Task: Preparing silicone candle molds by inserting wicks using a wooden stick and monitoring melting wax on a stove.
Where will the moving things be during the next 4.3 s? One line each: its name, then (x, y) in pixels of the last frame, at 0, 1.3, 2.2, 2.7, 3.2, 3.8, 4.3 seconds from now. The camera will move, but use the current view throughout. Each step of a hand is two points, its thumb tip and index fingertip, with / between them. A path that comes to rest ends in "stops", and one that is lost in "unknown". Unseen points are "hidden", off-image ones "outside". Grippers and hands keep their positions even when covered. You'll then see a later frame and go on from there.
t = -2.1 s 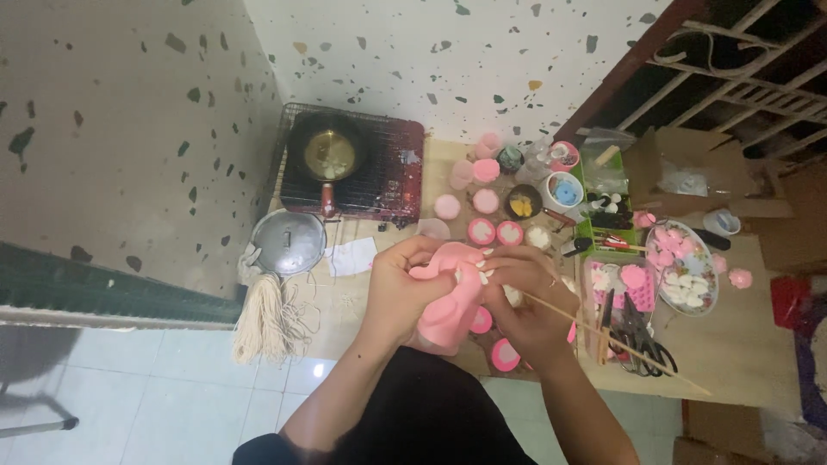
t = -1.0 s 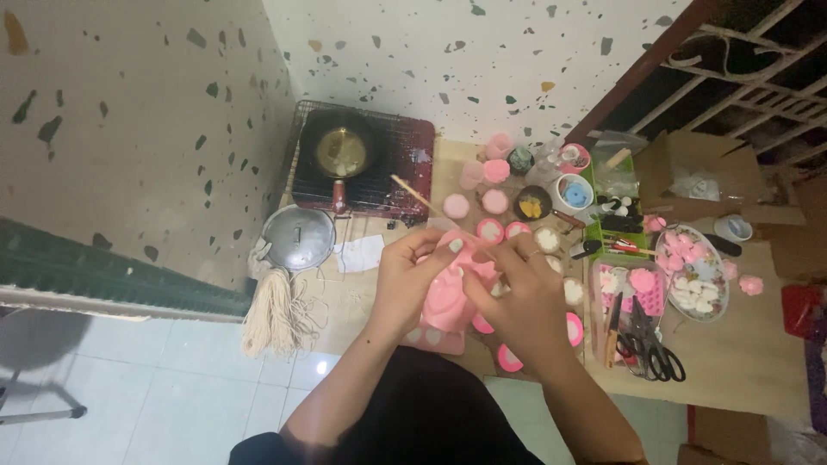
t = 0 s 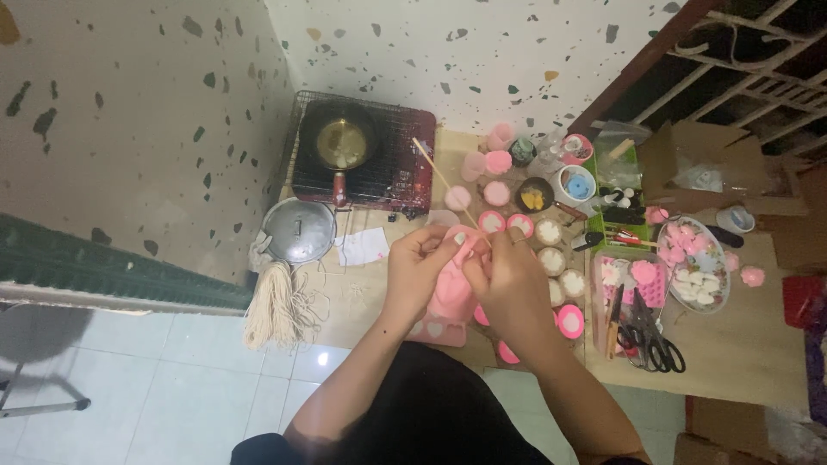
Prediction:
large pink silicone heart mold: (454, 275) (422, 249) (403, 243) (407, 242) (402, 237) (311, 240) (327, 240)
thin wooden stick: (450, 189) (478, 204) (412, 176) (412, 172) (432, 163) (398, 279) (380, 301)
left hand: (457, 242)/(460, 235) (395, 218)/(408, 214) (384, 229)/(388, 220) (386, 224)/(389, 223) (359, 237)/(372, 222) (279, 250)/(291, 234) (293, 247)/(300, 236)
right hand: (469, 258)/(486, 252) (454, 232)/(454, 218) (425, 226)/(443, 230) (426, 225)/(442, 228) (427, 225)/(432, 223) (388, 308)/(389, 305) (379, 309)/(382, 307)

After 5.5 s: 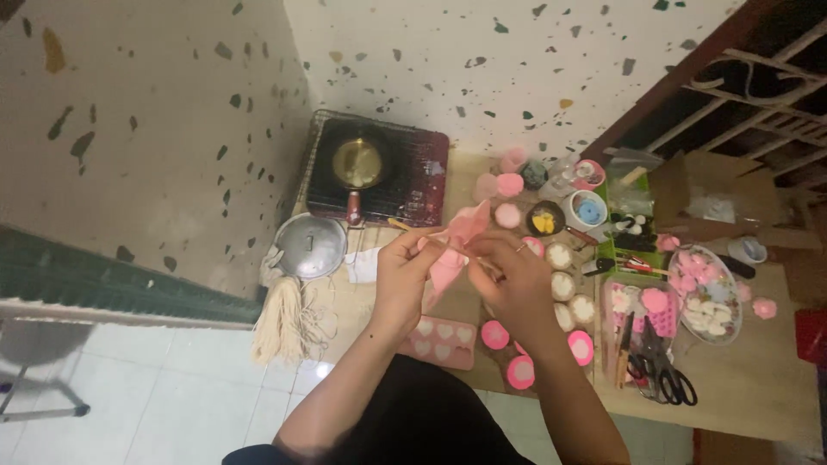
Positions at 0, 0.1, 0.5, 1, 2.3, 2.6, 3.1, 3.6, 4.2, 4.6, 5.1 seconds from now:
large pink silicone heart mold: (454, 251) (458, 248) (464, 257) (456, 264) (450, 268) (453, 254) (446, 261) (410, 264) (400, 274) (407, 278) (413, 276)
thin wooden stick: (439, 244) (443, 242) (455, 254) (455, 254) (420, 226) (494, 225) (513, 215) (473, 222) (455, 237) (459, 239) (446, 217)
left hand: (441, 243)/(447, 230) (445, 244)/(450, 229) (450, 249)/(456, 240) (446, 245)/(449, 236) (445, 251)/(446, 247) (435, 244)/(434, 245) (412, 241)/(421, 238) (370, 271)/(385, 264) (369, 273)/(378, 278) (376, 279)/(390, 266) (386, 267)/(395, 267)
right hand: (472, 261)/(471, 250) (476, 263)/(476, 250) (477, 265)/(476, 250) (467, 261)/(463, 247) (446, 258)/(459, 253) (501, 242)/(501, 233) (476, 250)/(476, 247) (439, 252)/(439, 251) (429, 262)/(429, 255) (434, 262)/(434, 256) (434, 260)/(436, 256)

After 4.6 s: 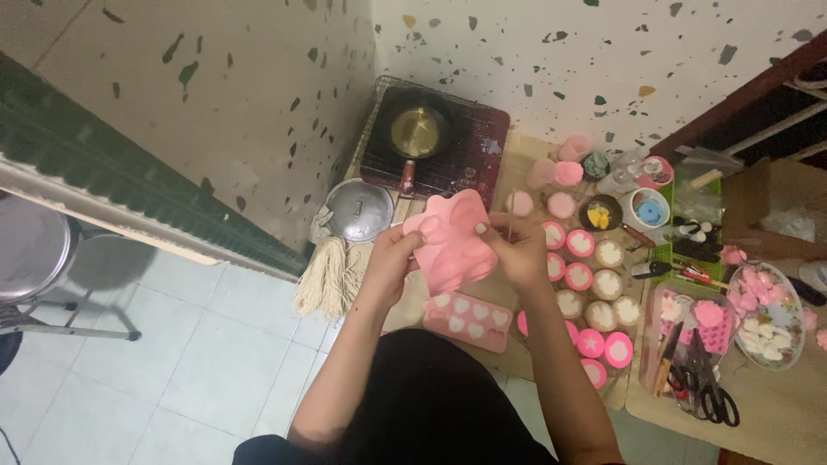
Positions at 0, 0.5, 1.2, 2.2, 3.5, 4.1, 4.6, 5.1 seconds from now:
large pink silicone heart mold: (451, 240) (457, 241) (453, 238) (459, 242) (468, 249) (474, 252) (472, 248) (464, 242)
thin wooden stick: (509, 211) (498, 187) (438, 206) (453, 204) (463, 217) (474, 217) (463, 215) (462, 208)
left hand: (421, 236)/(436, 227) (433, 226)/(441, 229) (445, 235)/(451, 243) (453, 237)/(458, 250) (459, 241)/(466, 241) (469, 249)/(474, 241) (464, 247)/(464, 236) (455, 245)/(461, 236)
right hand: (480, 229)/(480, 224) (480, 228)/(482, 225) (439, 246)/(448, 241) (456, 241)/(461, 242) (473, 255)/(475, 251) (479, 253)/(484, 248) (478, 248)/(483, 247) (471, 245)/(474, 244)

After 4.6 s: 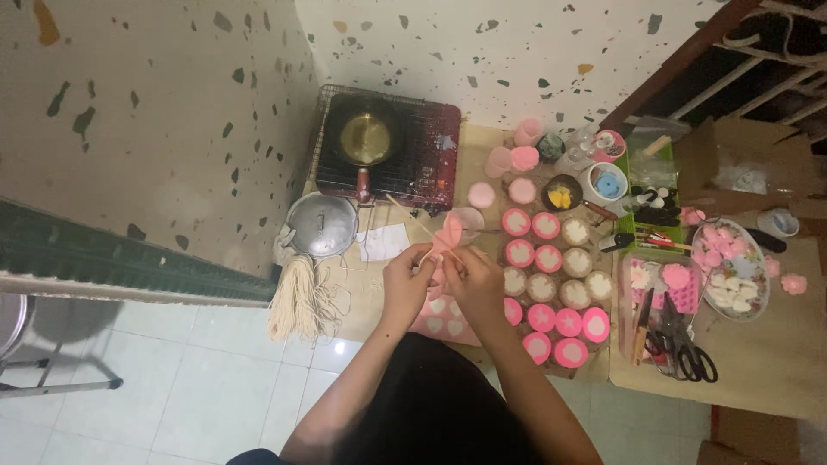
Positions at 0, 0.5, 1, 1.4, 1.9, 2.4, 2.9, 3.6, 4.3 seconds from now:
large pink silicone heart mold: (441, 258) (432, 254) (429, 262) (422, 267) (327, 285) (317, 278) (363, 246) (394, 231) (400, 226)
thin wooden stick: (425, 227) (423, 220) (483, 209) (470, 183) (410, 279) (391, 314) (499, 247) (530, 208) (486, 235)
left hand: (433, 258)/(432, 246) (424, 257)/(428, 247) (398, 248)/(410, 242) (397, 272)/(409, 247) (268, 299)/(289, 263) (272, 285)/(302, 252) (353, 254)/(352, 236) (416, 248)/(405, 217) (423, 243)/(414, 211)
right hand: (446, 259)/(451, 257) (439, 256)/(442, 254) (468, 255)/(463, 255) (456, 242)/(454, 241) (410, 302)/(412, 306) (393, 318)/(386, 309) (480, 270)/(478, 263) (449, 243)/(450, 230) (448, 240)/(478, 230)

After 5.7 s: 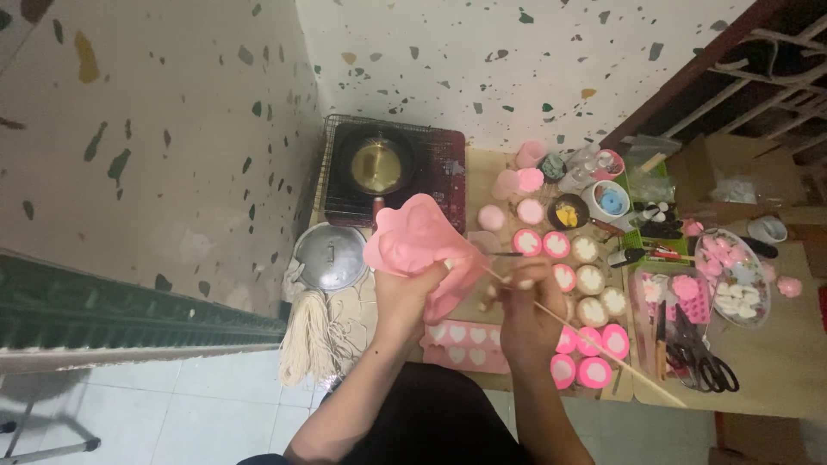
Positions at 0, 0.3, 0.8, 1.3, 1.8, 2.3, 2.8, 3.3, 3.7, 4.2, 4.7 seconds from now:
large pink silicone heart mold: (426, 253) (430, 255) (448, 261) (447, 259) (443, 257) (450, 267) (450, 269) (448, 270) (451, 264) stops
thin wooden stick: (581, 336) (548, 315) (579, 228) (576, 235) (568, 262) (573, 238) (574, 239) (571, 235) (574, 232) (572, 228) (571, 225)
left hand: (443, 266)/(422, 230) (448, 267)/(432, 231) (462, 272)/(450, 233) (462, 271)/(448, 229) (456, 271)/(436, 228) (459, 267)/(447, 231) (458, 270)/(442, 235) (458, 271)/(442, 229) (459, 264)/(450, 227) stops
right hand: (533, 277)/(517, 282) (491, 290)/(504, 280) (502, 267)/(504, 254) (499, 265)/(503, 259) (486, 265)/(489, 257) (491, 264)/(494, 256) (488, 266)/(498, 260) (488, 267)/(497, 258) (491, 260)/(500, 251) stops

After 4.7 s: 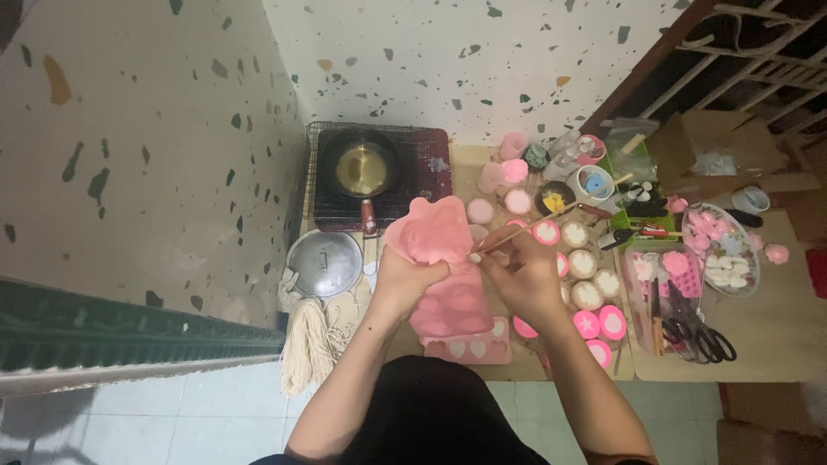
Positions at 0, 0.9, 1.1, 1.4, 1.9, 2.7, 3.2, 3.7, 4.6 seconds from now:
large pink silicone heart mold: (439, 262) (433, 247) (431, 238) (437, 244) (437, 242) (431, 243) (431, 253) (376, 246) (387, 254)
thin wooden stick: (554, 214) (597, 218) (513, 260) (498, 248) (491, 238) (515, 232) (503, 220) (433, 306) hidden
left hand: (446, 263)/(442, 224) (441, 250)/(435, 243) (440, 246)/(432, 229) (442, 250)/(435, 229) (442, 250)/(434, 227) (440, 252)/(430, 235) (422, 269)/(424, 248) (367, 272)/(370, 252) (379, 282)/(380, 267)
right hand: (481, 257)/(486, 245) (511, 239)/(515, 230) (498, 258)/(486, 245) (473, 249)/(476, 239) (469, 251)/(473, 240) (488, 247)/(492, 232) (477, 244)/(478, 240) (425, 325)/(421, 315) (387, 320)/(388, 307)

